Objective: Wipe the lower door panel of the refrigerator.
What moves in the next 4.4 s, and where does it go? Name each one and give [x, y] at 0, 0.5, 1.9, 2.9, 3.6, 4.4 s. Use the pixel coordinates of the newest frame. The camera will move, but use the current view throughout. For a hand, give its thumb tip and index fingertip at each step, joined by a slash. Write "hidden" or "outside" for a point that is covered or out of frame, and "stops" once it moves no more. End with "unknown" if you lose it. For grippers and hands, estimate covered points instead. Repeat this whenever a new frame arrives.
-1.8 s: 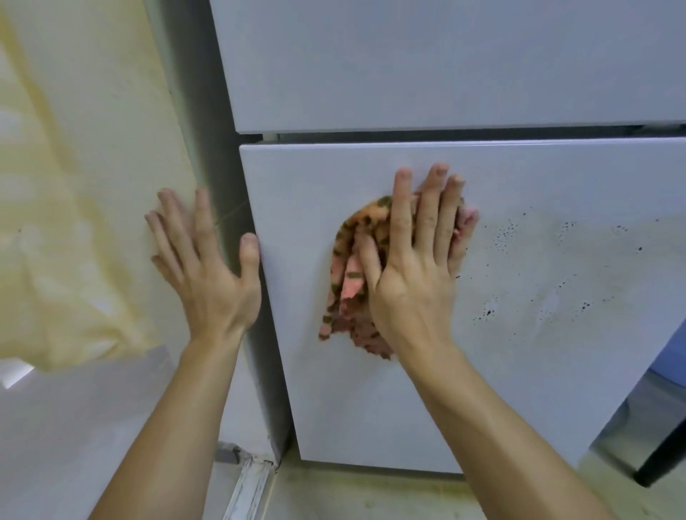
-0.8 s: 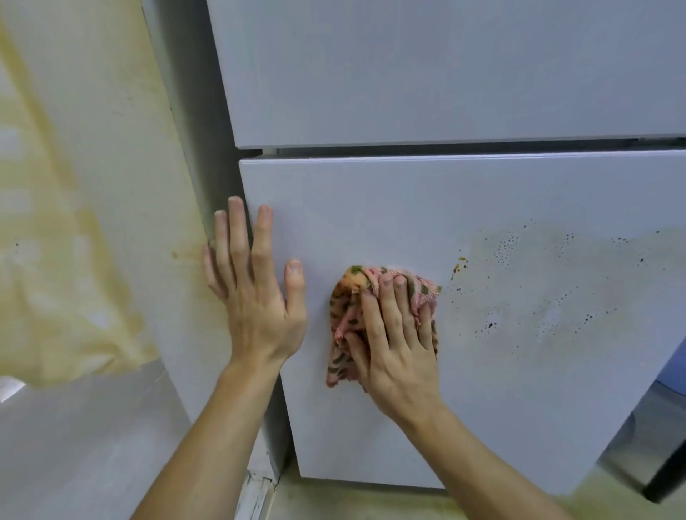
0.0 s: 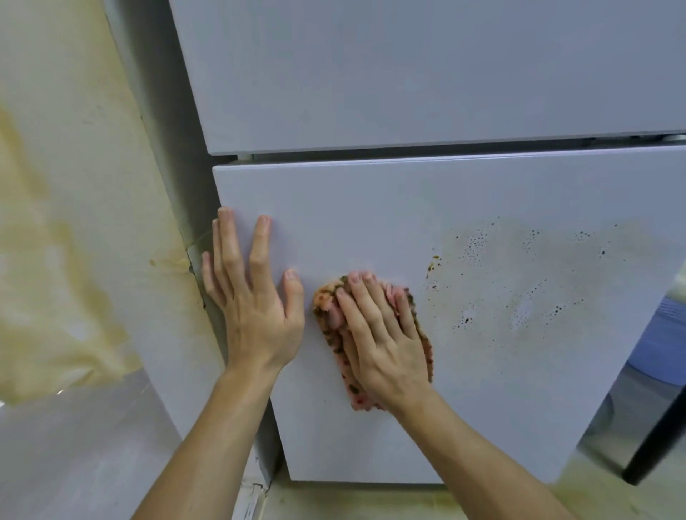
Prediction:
pink cloth with green leaf pattern: [372, 341] [390, 306] [435, 335] [442, 343] [465, 338] [475, 332]
left hand: [285, 266]/[256, 217] [284, 268]/[257, 215] [346, 279]/[322, 225] [351, 281]/[321, 226] [382, 276]/[358, 217] [403, 281]/[385, 218]
right hand: [354, 318]/[351, 282] [401, 283]/[406, 230] [406, 326]/[412, 290] [417, 332]/[414, 300] [439, 327]/[443, 294] [449, 328]/[461, 293]

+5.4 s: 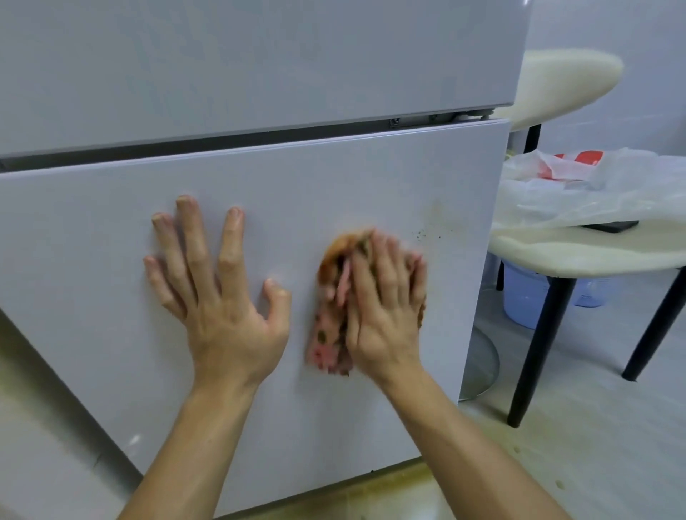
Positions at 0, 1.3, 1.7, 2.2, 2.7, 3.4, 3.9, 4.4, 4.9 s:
pink cloth with green leaf pattern: [362, 300] [435, 291] [457, 184] [431, 286] [427, 215] [283, 231] [169, 265] [83, 284] [21, 322]
left hand: [266, 277]/[222, 206] [314, 277]/[280, 203] [306, 287]/[281, 216] [306, 284]/[274, 219] [252, 299]/[194, 228] [182, 312]/[86, 238] [113, 335]/[19, 258] [41, 337]/outside [14, 367]/outside
right hand: [359, 283]/[359, 241] [429, 287]/[456, 241] [479, 160]/[528, 116] [429, 275]/[462, 229] [435, 197]/[473, 164] [272, 225]/[304, 168] [152, 262]/[152, 201] [53, 284]/[50, 226] outside

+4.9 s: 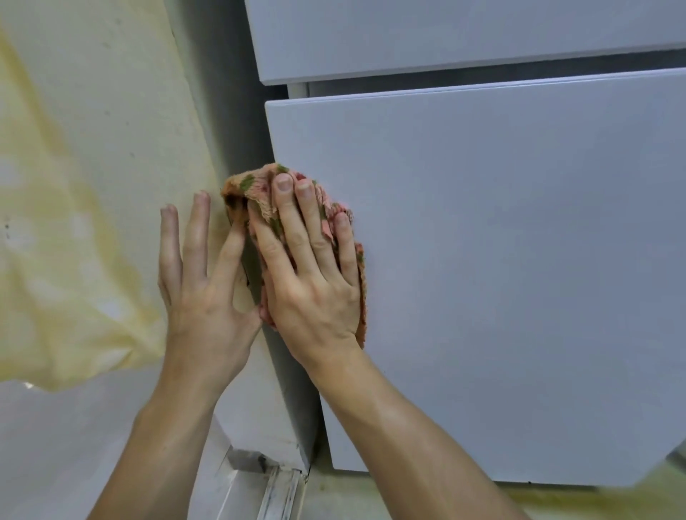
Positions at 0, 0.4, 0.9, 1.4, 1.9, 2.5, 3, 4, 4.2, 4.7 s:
pink cloth with green leaf pattern: [300, 252] [283, 251] [451, 326] [460, 337] [471, 297] [433, 359] [470, 360] [457, 353] [457, 332] [442, 277]
left hand: [263, 293]/[238, 215] [262, 292]/[278, 233] [421, 332]/[432, 315] [441, 260]/[460, 232] [414, 242]/[408, 225] [430, 268]/[382, 223] [416, 309]/[415, 293] [452, 238]/[505, 293] [441, 309]/[411, 306] [395, 256]/[391, 251]
right hand: [281, 241]/[269, 197] [297, 239]/[280, 197] [471, 124]/[465, 184] [596, 135]/[524, 290] [526, 178]/[526, 208] [511, 349]/[440, 279] [479, 323]/[477, 317] [487, 290]/[475, 292] [488, 269]/[495, 270] [497, 214]/[518, 191]

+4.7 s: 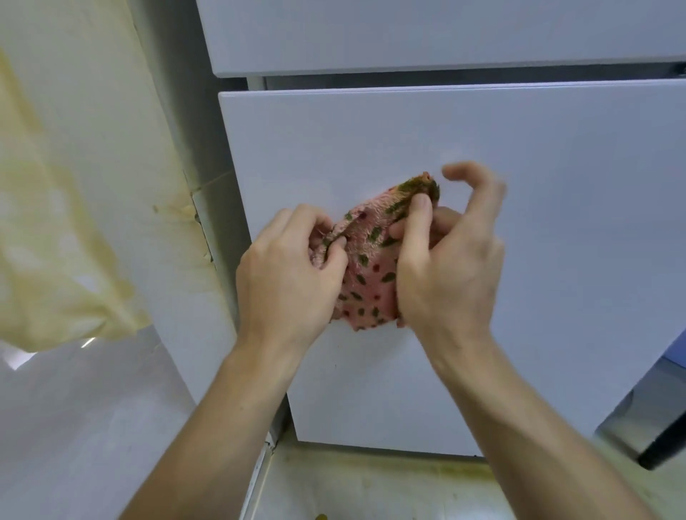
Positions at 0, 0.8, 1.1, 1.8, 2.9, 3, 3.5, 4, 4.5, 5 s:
pink cloth with green leaf pattern: [373, 255] [308, 209] [310, 334] [301, 292] [413, 362] [421, 352] [472, 248] [479, 353] [503, 320] [638, 251]
left hand: [337, 236]/[332, 231] [224, 240]/[196, 181] [235, 244]/[169, 193] [214, 243]/[179, 200] [299, 280]/[281, 214] [324, 284]/[308, 216] [345, 288]/[328, 215] [389, 283]/[373, 208] [390, 285]/[382, 208] [429, 292]/[418, 210]
right hand: [417, 201]/[434, 181] [271, 243]/[272, 194] [313, 346]/[289, 313] [290, 318]/[280, 277] [406, 374]/[390, 348] [413, 360]/[399, 330] [428, 276]/[448, 228] [458, 362]/[455, 326] [476, 331]/[480, 298] [604, 259]/[658, 210]

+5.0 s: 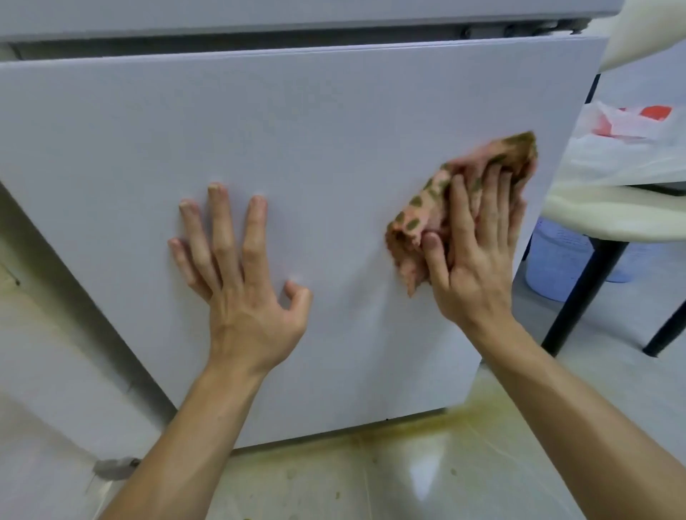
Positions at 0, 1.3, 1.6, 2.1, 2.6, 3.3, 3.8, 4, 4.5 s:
pink cloth with green leaf pattern: [459, 209] [473, 340] [471, 332] [395, 341] [345, 329] [293, 399] [221, 328] [236, 391] [189, 324]
left hand: [286, 278]/[247, 193] [335, 283]/[333, 213] [319, 284]/[315, 218] [259, 291]/[244, 244] [244, 303]/[233, 260] [193, 340]/[168, 300] [148, 351]/[128, 311] [123, 360]/[99, 318] [100, 352]/[48, 319]
right hand: [434, 220]/[468, 168] [463, 342]/[505, 316] [473, 327]/[499, 331] [376, 362]/[368, 327] [366, 336]/[324, 323] [305, 414]/[268, 406] [225, 351]/[188, 328] [257, 404]/[209, 396] [220, 341]/[168, 315]

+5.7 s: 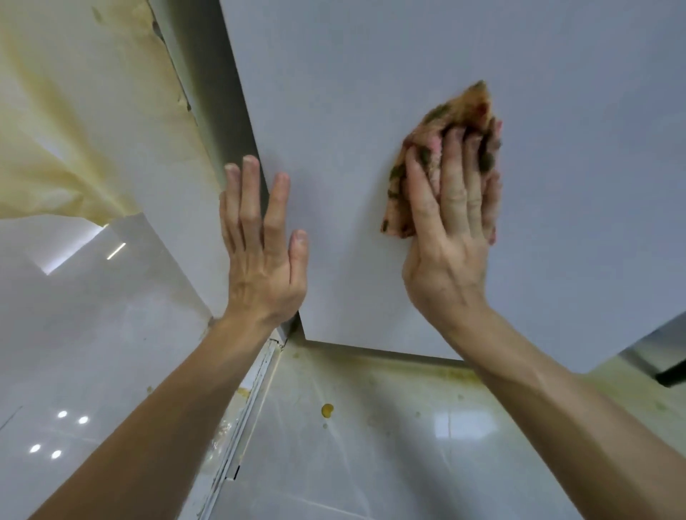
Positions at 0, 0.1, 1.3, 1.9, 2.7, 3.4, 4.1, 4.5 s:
pink cloth with green leaf pattern: [445, 166] [389, 239] [459, 316] [628, 162] outside [652, 266] [680, 285] outside
left hand: [292, 226]/[273, 173] [303, 228]/[285, 175] [368, 238]/[356, 161] [434, 239]/[426, 169] [469, 246]/[490, 187] [500, 245]/[513, 184] [503, 233]/[542, 178] [463, 246]/[512, 197]
right hand: [450, 207]/[428, 150] [404, 261]/[363, 233] [487, 339]/[434, 317] [605, 222]/[662, 141] outside [668, 295]/[674, 239] [630, 293]/outside [668, 276]/outside

